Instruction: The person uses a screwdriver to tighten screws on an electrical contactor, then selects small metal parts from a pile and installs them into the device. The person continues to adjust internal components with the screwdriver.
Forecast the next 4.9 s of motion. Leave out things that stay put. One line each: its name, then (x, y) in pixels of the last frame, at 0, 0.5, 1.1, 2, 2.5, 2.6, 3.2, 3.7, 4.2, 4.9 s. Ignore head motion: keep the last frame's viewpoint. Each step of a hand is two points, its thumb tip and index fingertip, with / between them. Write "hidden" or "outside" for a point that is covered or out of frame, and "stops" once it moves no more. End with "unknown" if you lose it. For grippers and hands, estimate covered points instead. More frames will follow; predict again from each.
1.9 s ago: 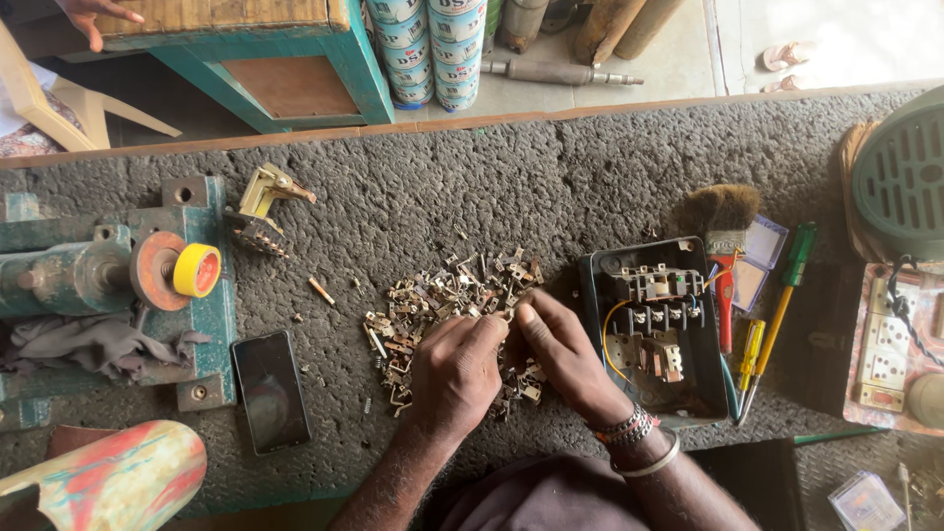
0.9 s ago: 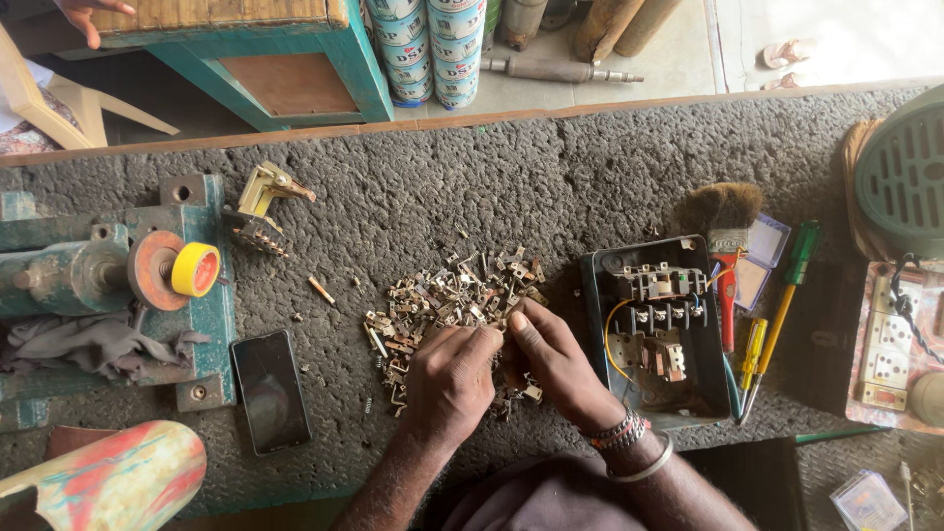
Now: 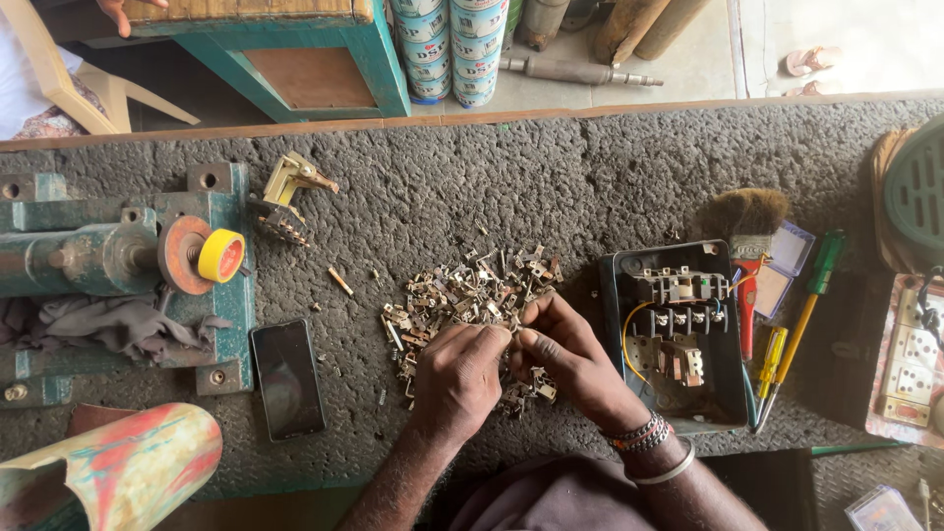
small metal terminal clip: hidden hidden hidden hidden hidden (494, 285) (510, 308) (520, 322) (528, 331) hidden
small screw with washer: (515, 330) (513, 337) hidden hidden hidden hidden (541, 319) (553, 329) (544, 362) hidden
left hand: (496, 330)/(501, 332) (507, 346)/(501, 350) (484, 283)/(480, 270) (487, 280)/(486, 279) (495, 288)/(492, 282) (498, 291)/(494, 287) (515, 314)/(515, 296) (520, 330)/(522, 315) (518, 327)/(508, 325) (612, 301)/(605, 291)
right hand: (530, 333)/(526, 328) (530, 331)/(524, 332) (571, 315)/(564, 296) (584, 306)/(566, 279) (604, 302)/(570, 279) (630, 294)/(570, 275) (583, 313)/(544, 295) (567, 333)/(552, 315) (566, 369)/(566, 359) (727, 298)/(731, 277)

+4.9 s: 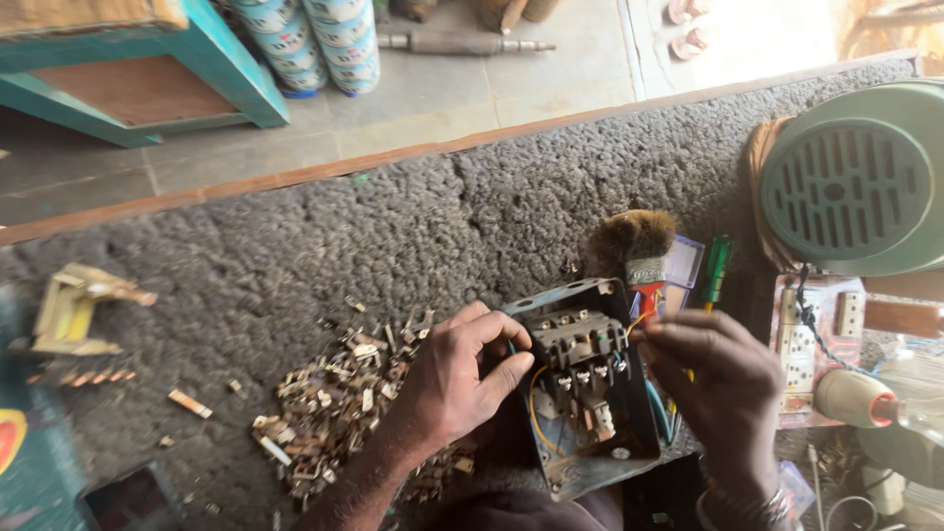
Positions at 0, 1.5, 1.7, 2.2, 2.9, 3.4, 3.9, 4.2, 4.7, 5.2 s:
yellow-handled screwdriver: (693, 373) (693, 373) (693, 373) (693, 373) (697, 358) (797, 357) (677, 324) stops
small screw with washer: hidden hidden (690, 253) (696, 272) hidden hidden hidden hidden hidden hidden
left hand: (530, 364)/(523, 350) (578, 317)/(572, 299) (534, 289)/(529, 283) (582, 243)/(590, 261) (614, 295)/(621, 289) (600, 329)/(606, 315) (596, 330)/(605, 318) (599, 328)/(605, 318) stops
right hand: (647, 351)/(650, 330) (614, 295)/(620, 286) (715, 263)/(711, 250) (705, 284)/(711, 271) (689, 368)/(710, 340) (798, 358)/(818, 339) (674, 328)/(707, 300) (667, 326)/(696, 299) (670, 326)/(703, 298) (671, 324)/(711, 299)

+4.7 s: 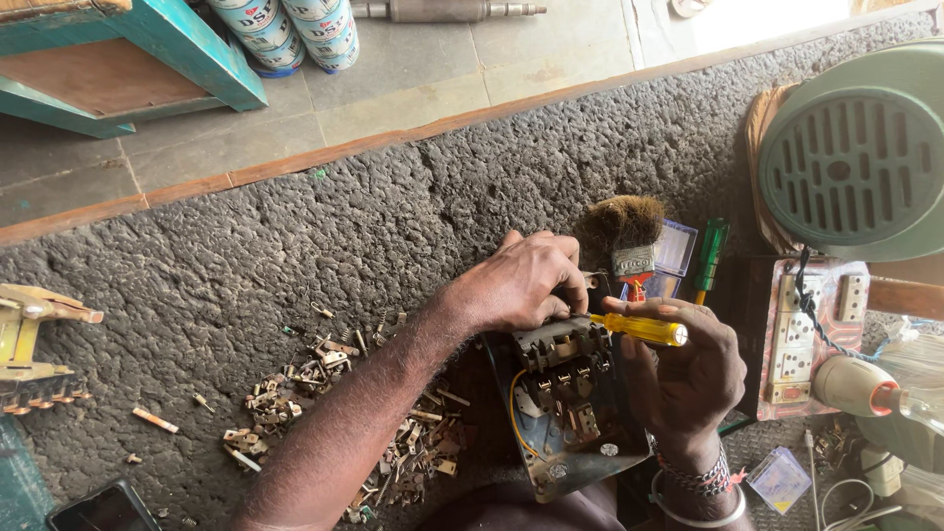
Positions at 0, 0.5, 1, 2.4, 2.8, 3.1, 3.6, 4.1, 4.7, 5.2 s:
yellow-handled screwdriver: (636, 327) (638, 327) (633, 328) (623, 340) (622, 341) (621, 342) (624, 345) (622, 345) (623, 346) (631, 341)
left hand: (568, 326)/(576, 317) (566, 321)/(579, 314) (569, 323)/(578, 314) (564, 319)/(572, 315) (570, 315)/(580, 317) (570, 313)/(584, 316) (567, 303)/(580, 316) (566, 293)/(582, 315) (569, 294)/(582, 313) (572, 301)/(576, 310)
right hand: (631, 332)/(664, 304) (632, 329)/(671, 304) (628, 330)/(664, 305) (619, 343)/(674, 346) (619, 343)/(672, 346) (619, 343)/(669, 346) (633, 339)/(658, 332) (619, 353)/(662, 357) (615, 345)/(669, 359) (627, 334)/(687, 342)

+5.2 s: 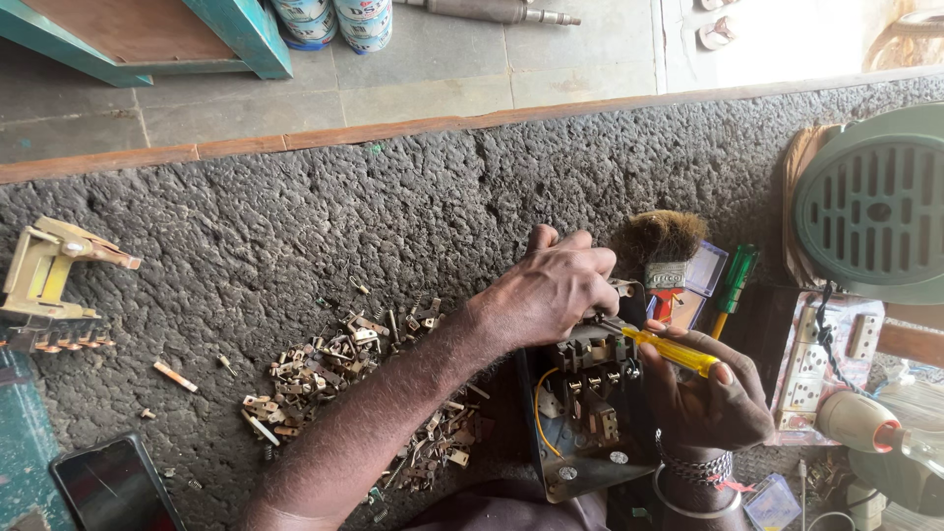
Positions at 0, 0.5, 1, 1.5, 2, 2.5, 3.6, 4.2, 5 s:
yellow-handled screwdriver: (671, 350) (675, 343) (668, 339) (666, 335) (667, 335) (666, 340) (659, 348) (659, 348) (653, 340)
left hand: (599, 306)/(601, 316) (605, 298)/(607, 317) (594, 297)/(605, 320) (601, 300)/(604, 320) (611, 320)/(601, 322) (590, 279)/(605, 315) (598, 316)/(598, 319) (589, 308)/(597, 308) (556, 284)/(564, 277)
right hand: (658, 343)/(730, 355) (660, 339)/(734, 350) (656, 334)/(727, 340) (650, 332)/(723, 335) (649, 332)/(722, 332) (651, 348)/(719, 350) (650, 343)/(713, 340) (644, 342)/(714, 347) (640, 346)/(688, 335)

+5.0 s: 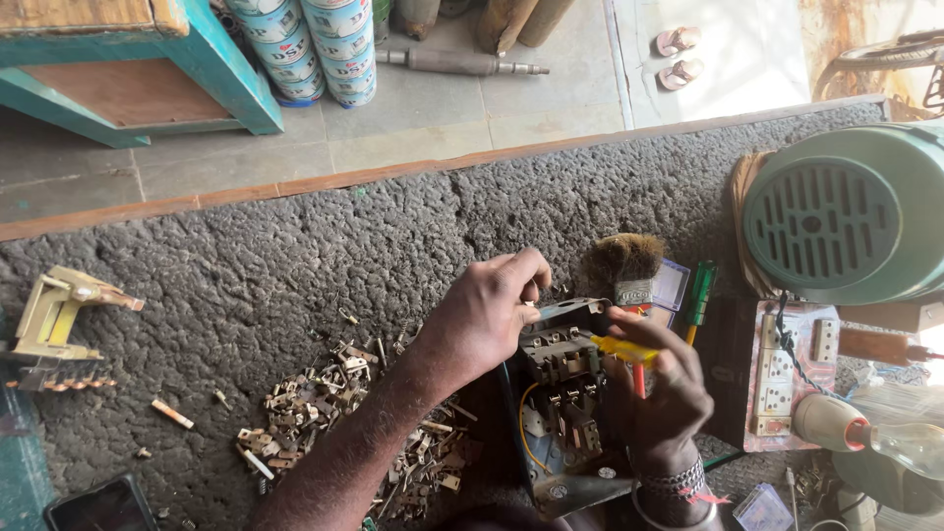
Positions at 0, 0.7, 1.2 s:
yellow-handled screwdriver: (621, 348) (706, 369) (681, 312)
left hand: (532, 304)/(538, 297) (572, 346)/(579, 335) (554, 331)/(559, 318)
right hand: (612, 356)/(649, 341) (709, 358)/(766, 355) (667, 307)/(686, 270)

